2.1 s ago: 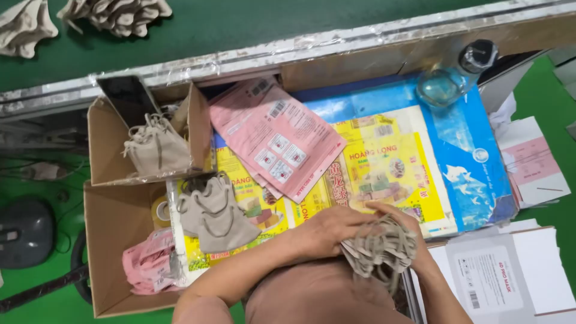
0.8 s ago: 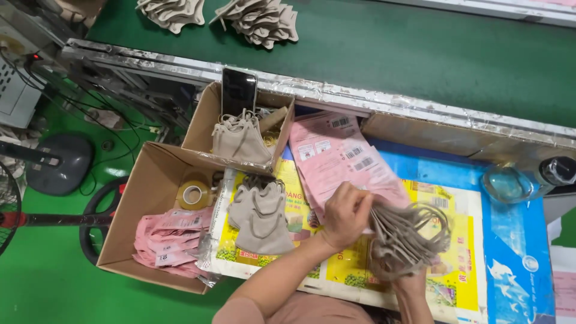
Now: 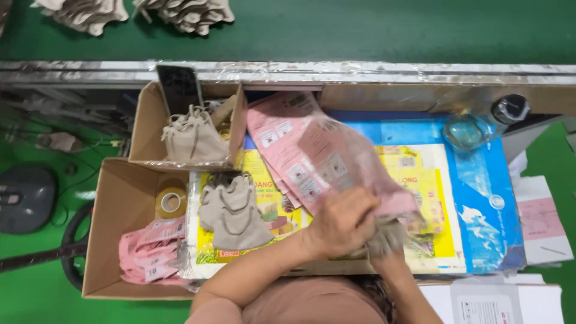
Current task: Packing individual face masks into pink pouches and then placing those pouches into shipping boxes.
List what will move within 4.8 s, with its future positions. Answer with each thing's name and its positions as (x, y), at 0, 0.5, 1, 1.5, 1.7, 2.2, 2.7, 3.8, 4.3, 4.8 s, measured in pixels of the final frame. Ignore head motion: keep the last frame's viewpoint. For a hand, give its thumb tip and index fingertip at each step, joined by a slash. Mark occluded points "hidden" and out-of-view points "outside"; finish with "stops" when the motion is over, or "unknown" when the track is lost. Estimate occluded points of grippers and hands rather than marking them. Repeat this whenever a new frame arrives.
stack of beige face masks: (187, 13) (187, 13) (187, 13) (187, 13) (187, 13) (187, 13) (187, 13) (417, 197) (462, 300) (341, 250)
pink mask pouch: (356, 176) (384, 225) (404, 249) (409, 258) (410, 267) (407, 270) (411, 228) (440, 181) stops
left hand: (372, 216)/(375, 203) (404, 282)/(399, 259) (398, 259)/(393, 236) (388, 246)/(397, 242) (403, 274)/(402, 262) (410, 269)/(414, 259) (377, 178)/(379, 173) (388, 198)/(417, 171) (302, 203)/(345, 185) unknown
right hand: (368, 224)/(371, 211) (381, 246)/(380, 232) (389, 254)/(389, 236) (408, 275)/(414, 240) (412, 273)/(415, 266) (424, 282)/(432, 266) (423, 270)/(434, 236) (402, 212)/(421, 170) (396, 283)/(399, 223) (361, 263)/(379, 232)

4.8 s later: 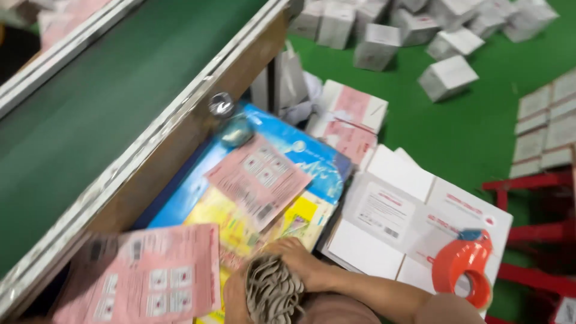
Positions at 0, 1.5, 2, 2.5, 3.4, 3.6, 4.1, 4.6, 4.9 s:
stack of beige face masks: (273, 290) (281, 301) (242, 287) (237, 243) (273, 286) hidden hidden hidden hidden
pink mask pouch: (162, 274) (162, 274) (163, 273) (159, 273) (212, 285) (242, 284) (246, 290) (264, 317) (275, 307)
right hand: (286, 286)/(268, 256) (293, 277)/(274, 252) (266, 271)/(251, 252) (264, 253)/(249, 239) (274, 281)/(260, 263) (275, 275)/(264, 262) (282, 271)/(271, 260) (295, 293)/(295, 290) (308, 287)/(304, 278)

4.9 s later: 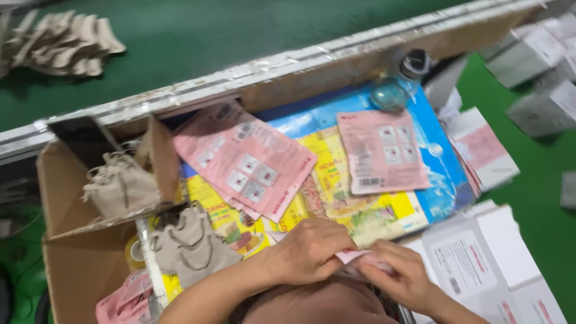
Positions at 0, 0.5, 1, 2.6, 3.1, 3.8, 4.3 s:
stack of beige face masks: (68, 45) (68, 45) (68, 45) outside (339, 168) (310, 233) (334, 228)
pink mask pouch: (356, 261) (373, 237) (344, 210) (396, 152) (389, 146) stops
left hand: (345, 252)/(345, 244) (349, 234)/(347, 225) (318, 193)/(315, 187) (154, 16)/outside (303, 208)/(291, 152) (301, 257)/(305, 205) (269, 228)/(317, 219)
right hand: (369, 266)/(370, 257) (405, 231)/(404, 224) (374, 239)/(385, 200) (416, 183)/(416, 169) (341, 181)/(349, 152) (313, 252)/(321, 189) (340, 241)/(341, 213)

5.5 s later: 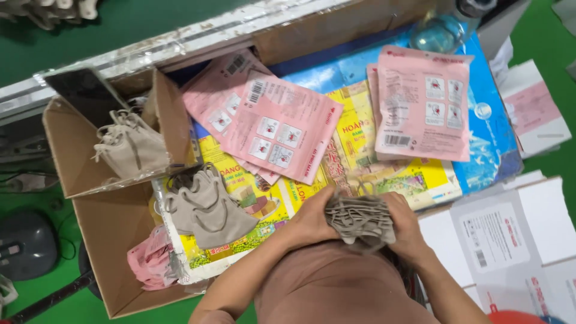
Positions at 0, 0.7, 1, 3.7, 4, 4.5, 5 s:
stack of beige face masks: (360, 220) (341, 198) (335, 196) hidden hidden hidden hidden
pink mask pouch: (282, 128) (276, 130) (269, 125) (372, 223) (391, 249) (405, 240) (411, 210)
left hand: (351, 226)/(343, 199) (314, 152)/(312, 141) (299, 148)/(298, 145) unknown
right hand: (365, 223)/(369, 193) (348, 204)/(355, 179) (345, 202)/(346, 177) (370, 230)/(374, 213) (393, 256)/(388, 233) (399, 236)/(403, 229) (440, 232)/(440, 230)

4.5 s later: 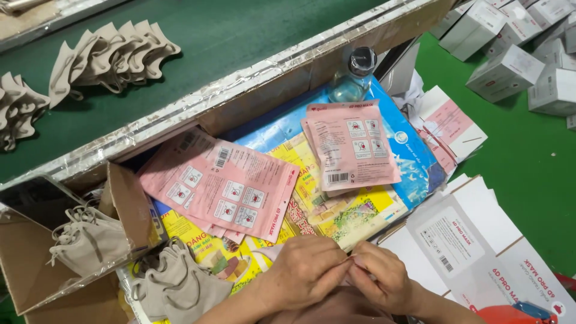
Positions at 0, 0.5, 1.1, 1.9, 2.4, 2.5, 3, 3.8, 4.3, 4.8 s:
stack of beige face masks: (115, 59) (115, 59) (115, 59) (192, 23) (311, 227) (302, 233) (317, 221) (363, 249) (345, 263) (325, 240)
pink mask pouch: (349, 273) (349, 245) (338, 167) (348, 140) stops
pink mask pouch: (249, 191) (249, 191) (249, 191) (249, 191) (249, 191) (249, 191) (249, 191) (249, 191) (249, 191) (247, 177)
left hand: (346, 267)/(343, 262) (334, 239)/(328, 231) (284, 133)/(258, 111) (188, 56)/(184, 35) (298, 277)/(272, 195) (302, 269)/(273, 204) (278, 269)/(307, 223) (307, 274)/(318, 233) (319, 265)/(320, 240) (288, 206)/(284, 198)
right hand: (352, 269)/(353, 261) (386, 256)/(385, 254) (371, 178)/(379, 136) (405, 157)/(422, 125) (324, 240)/(324, 190) (318, 238)/(318, 193) (334, 250)/(339, 208) (364, 261)/(361, 217) (343, 253)/(341, 218) (339, 241)/(333, 215)

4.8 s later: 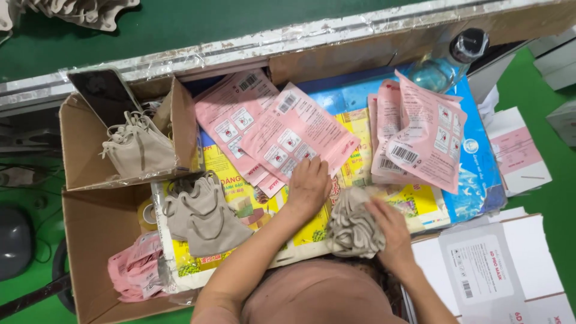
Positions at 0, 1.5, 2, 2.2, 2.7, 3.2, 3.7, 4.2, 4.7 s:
pink mask pouch: (299, 137) (344, 192) (286, 225) (310, 233) (389, 259) (390, 232) (489, 146) (405, 126) (401, 127)
pink mask pouch: hidden (307, 118) (307, 118) (307, 118) (307, 118) (307, 118) (312, 110) (250, 116) (241, 119)
left hand: (328, 178)/(328, 169) (350, 229)/(353, 213) (368, 231)/(374, 222) (371, 250)/(376, 236) (387, 259)/(385, 251) (376, 207)/(367, 209) (306, 118)/(270, 93) (220, 94)/(222, 89) (384, 132)/(377, 96)

